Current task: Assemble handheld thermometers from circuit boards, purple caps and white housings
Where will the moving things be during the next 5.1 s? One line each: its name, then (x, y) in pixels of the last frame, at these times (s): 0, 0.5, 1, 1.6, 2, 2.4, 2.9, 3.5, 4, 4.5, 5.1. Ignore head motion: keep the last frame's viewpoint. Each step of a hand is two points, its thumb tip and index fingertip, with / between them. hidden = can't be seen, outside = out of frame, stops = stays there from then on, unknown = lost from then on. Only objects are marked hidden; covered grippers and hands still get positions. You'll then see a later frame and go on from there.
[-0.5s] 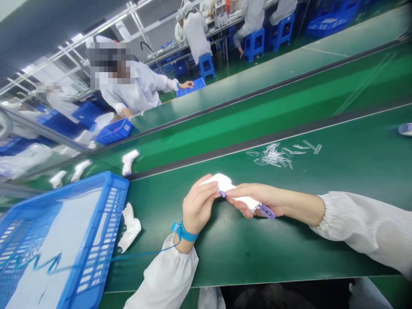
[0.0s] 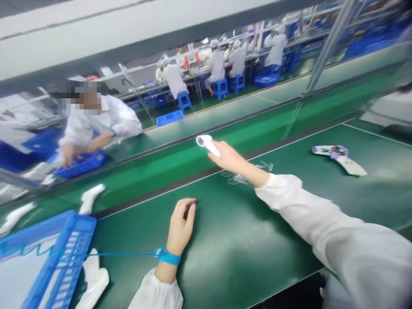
white and purple thermometer: (209, 144) (125, 174) stops
thermometer body with circuit board: (339, 157) (339, 157) (267, 164) (199, 202) (203, 206) (207, 208) (195, 222) (192, 244) (190, 239) (188, 240) (168, 232)
pile of purple caps: hidden hidden hidden hidden hidden (139, 209) (139, 209) (129, 210) (145, 212) (163, 214) (195, 188)
left hand: (191, 205)/(193, 201) (196, 211)/(195, 208) (197, 203)/(199, 199) (200, 204)/(201, 199) (207, 206)/(206, 202) (202, 210)/(203, 206) (191, 221)/(192, 221) (186, 246)/(191, 237) (182, 241)/(190, 234) (182, 241)/(186, 237) (155, 234)/(158, 232)

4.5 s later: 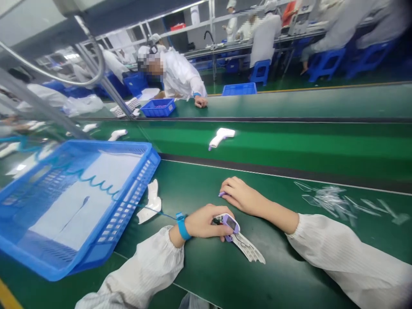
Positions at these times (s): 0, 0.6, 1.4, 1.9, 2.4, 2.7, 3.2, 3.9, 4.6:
thermometer body with circuit board: (236, 233) (217, 212) (236, 241) (264, 202) (264, 213) (279, 218) (286, 226) (292, 228) (302, 237)
white housing half: (152, 203) (152, 203) (243, 232) (307, 200) (286, 213) (271, 230) (269, 233) (267, 234) (275, 240)
pile of purple caps: (222, 194) (267, 189) (308, 196) stops
left hand: (236, 234)/(234, 229) (209, 207)/(205, 203) (232, 228)/(228, 224) (253, 186)/(254, 189) (255, 195)/(264, 201) (273, 217)/(271, 212) (286, 240)/(276, 220) (284, 246)/(279, 216) (285, 248)/(291, 225)
right hand: (223, 196)/(220, 196) (258, 188)/(254, 181) (245, 227)/(233, 214) (330, 208)/(318, 189) (309, 221)/(294, 207) (290, 235)/(275, 206) (292, 246)/(276, 218) (293, 243)/(289, 234) (302, 246)/(295, 232)

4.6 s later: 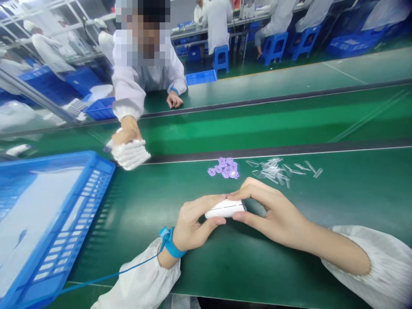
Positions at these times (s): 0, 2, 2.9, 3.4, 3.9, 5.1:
thermometer body with circuit board: (227, 206) (262, 196) (241, 208) (219, 203) (216, 201) (218, 198)
white housing half: (226, 213) (252, 192) (229, 204) hidden hidden hidden
left hand: (224, 218)/(228, 197) (234, 162)/(234, 152) unknown
right hand: (234, 212)/(229, 202) (281, 161)/(245, 156) (255, 197)/(221, 171) (238, 165)/(234, 167) (235, 172)/(233, 175) (229, 200)/(224, 193)

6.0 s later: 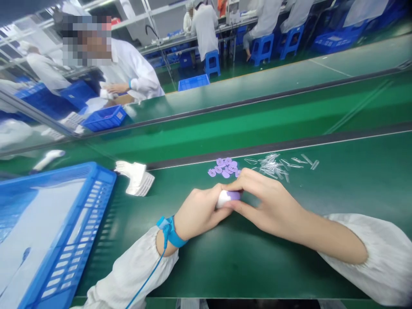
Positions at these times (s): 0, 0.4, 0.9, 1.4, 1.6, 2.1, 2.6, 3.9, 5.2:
thermometer body with circuit board: (223, 199) (236, 194) (244, 192) (245, 188) (251, 180) (260, 185) (265, 183) (152, 135) (152, 135)
purple cap: hidden hidden hidden hidden (275, 190) (280, 197) (292, 197) (158, 144) (158, 144)
stack of white housing halves: hidden hidden hidden hidden (184, 164) (184, 164) (184, 164) (183, 156) (175, 186)
left hand: (234, 206)/(234, 192) (228, 204)/(228, 191) (232, 212)/(233, 200) (231, 208)/(229, 193) (227, 208)/(226, 184) (225, 208)/(235, 203) (226, 205)/(228, 188) (233, 199)/(239, 195) (230, 202)/(239, 194)
right hand: (229, 198)/(227, 196) (248, 203)/(244, 196) (241, 210)/(232, 199) (238, 206)/(231, 202) (245, 189)/(243, 204) (243, 207)/(241, 218) (245, 201)/(245, 212) (166, 171)/(167, 162) (154, 171)/(169, 172)

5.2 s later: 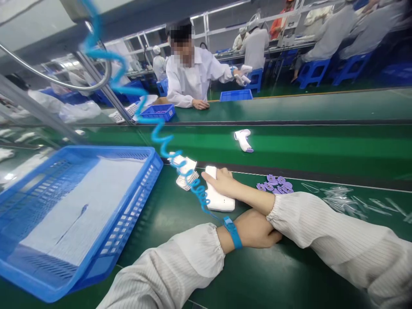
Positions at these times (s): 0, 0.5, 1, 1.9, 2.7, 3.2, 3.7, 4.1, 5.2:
stack of white housing halves: (217, 192) (215, 193) (207, 195) stops
thermometer body with circuit board: hidden hidden (185, 147) (185, 147) (169, 146) (197, 165) (238, 191) (287, 223) (287, 246)
thermometer body with circuit board: hidden hidden hidden (209, 141) (201, 133) outside outside stops
thermometer body with circuit board: hidden hidden hidden (207, 156) (216, 153) outside outside stops
left hand: (282, 230)/(294, 224) (284, 229)/(290, 234) (280, 234)/(290, 227) (286, 232)/(290, 231) (163, 140)/(160, 136) unknown
right hand: (202, 172)/(210, 176) (221, 182)/(221, 184) (219, 209)/(215, 207) (215, 145)/(217, 141) (205, 143)/(208, 140) outside outside (319, 247)/(300, 236) (322, 249)/(302, 232)

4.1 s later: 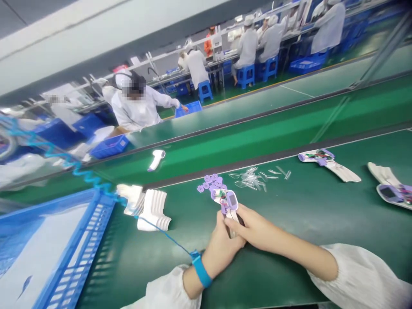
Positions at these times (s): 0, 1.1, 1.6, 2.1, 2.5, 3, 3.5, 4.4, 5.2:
thermometer body with circuit board: (227, 207) (226, 226) (226, 224) (222, 227) (223, 227) (225, 223) (227, 226) (245, 217) (239, 209)
white housing half: hidden hidden hidden hidden hidden hidden hidden (151, 215) (163, 191)
left hand: (249, 233)/(236, 213) (228, 226)/(228, 228) (226, 219)/(227, 223) (227, 221)/(226, 226) (227, 221)/(228, 224) (224, 218)/(227, 216) (225, 219)/(228, 218) (231, 223)/(234, 216) (216, 205)/(225, 206)
right hand: (226, 218)/(223, 215) (225, 219)/(214, 212) (227, 216)/(218, 205) (227, 216)/(217, 209) (227, 217)/(221, 216) (226, 217)/(219, 206) (231, 211)/(228, 214) (236, 174)/(236, 175) (173, 188)/(169, 180)

